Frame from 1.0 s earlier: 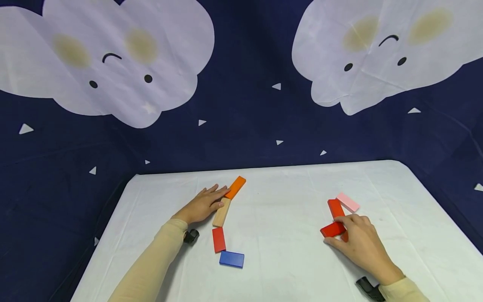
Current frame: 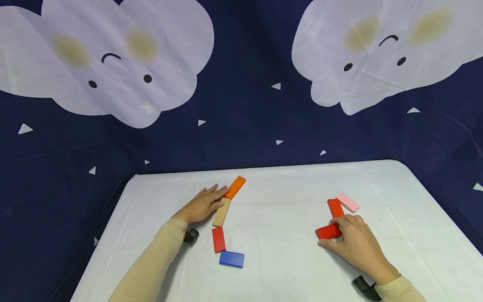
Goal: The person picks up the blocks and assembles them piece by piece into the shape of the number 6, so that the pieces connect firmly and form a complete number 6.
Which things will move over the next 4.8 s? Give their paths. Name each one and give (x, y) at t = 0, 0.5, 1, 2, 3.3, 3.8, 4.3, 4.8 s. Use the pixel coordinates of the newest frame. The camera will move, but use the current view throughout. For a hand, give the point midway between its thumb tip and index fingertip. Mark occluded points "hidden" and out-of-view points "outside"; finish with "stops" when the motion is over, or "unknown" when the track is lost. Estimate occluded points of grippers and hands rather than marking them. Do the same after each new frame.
red block: (329, 232) (315, 235) (302, 239) (280, 246) (261, 254) (257, 255) stops
right hand: (326, 234) (313, 238) (299, 242) (278, 250) (261, 258) (257, 259) stops

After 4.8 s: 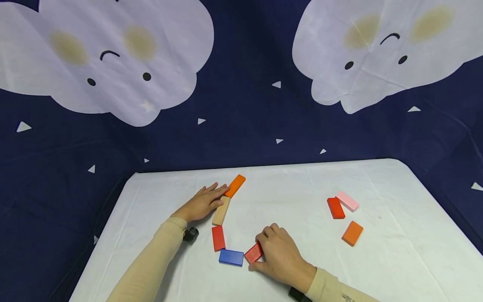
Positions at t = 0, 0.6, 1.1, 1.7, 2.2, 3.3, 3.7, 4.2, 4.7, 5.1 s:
orange block: (352, 233) (352, 233) (352, 233) (352, 233) hidden (353, 232) (352, 231) (350, 229) (337, 224) (321, 223)
right hand: (255, 257) (254, 256) (265, 247) (294, 235) (324, 231) (354, 229) (352, 233) (350, 230) (336, 225) (319, 224)

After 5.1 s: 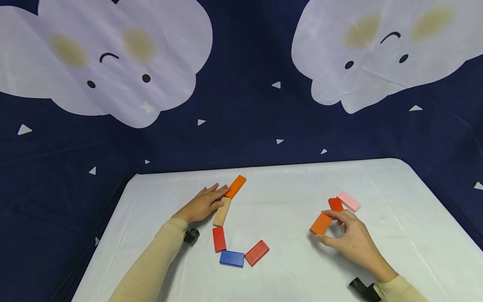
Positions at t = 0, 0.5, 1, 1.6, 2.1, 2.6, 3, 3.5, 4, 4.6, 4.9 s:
orange block: (321, 224) (308, 225) (298, 227) (287, 228) (282, 228) (279, 230) (276, 232) (274, 234) (272, 234) stops
right hand: (320, 225) (307, 227) (296, 229) (286, 229) (281, 230) (279, 231) (276, 234) (274, 235) stops

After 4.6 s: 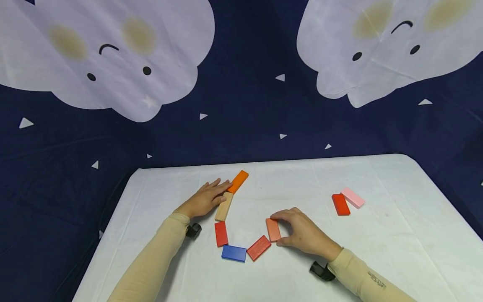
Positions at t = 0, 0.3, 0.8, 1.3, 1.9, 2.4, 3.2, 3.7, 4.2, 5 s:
red block: (341, 205) (341, 205) (341, 205) (341, 205) (341, 205) (341, 205) (341, 205) (339, 205) (335, 203) (319, 203)
right hand: (274, 231) (273, 231) (273, 230) (297, 214) (326, 203) (338, 204) (339, 205) (337, 206) (334, 204) (318, 204)

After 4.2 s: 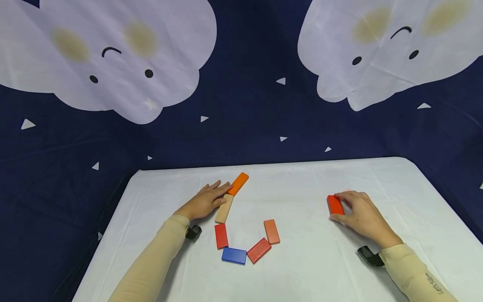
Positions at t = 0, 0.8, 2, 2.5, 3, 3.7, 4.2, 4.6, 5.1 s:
red block: (335, 206) (319, 205) (293, 205) (281, 206) (273, 207) (264, 209) stops
right hand: (334, 206) (318, 206) (291, 206) (280, 208) (272, 208) (263, 211) stops

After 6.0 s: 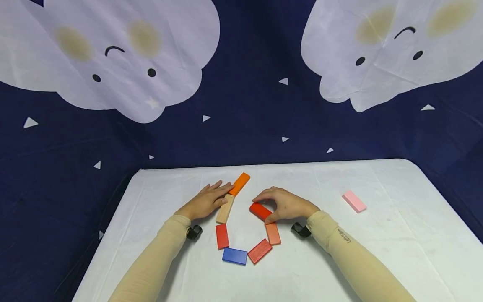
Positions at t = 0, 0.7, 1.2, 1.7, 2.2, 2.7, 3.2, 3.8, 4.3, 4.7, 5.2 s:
right hand: (259, 213) (260, 211) (260, 212) (259, 212) (269, 208) (301, 202) (326, 199) (340, 196) (347, 200) (351, 202) (353, 203)

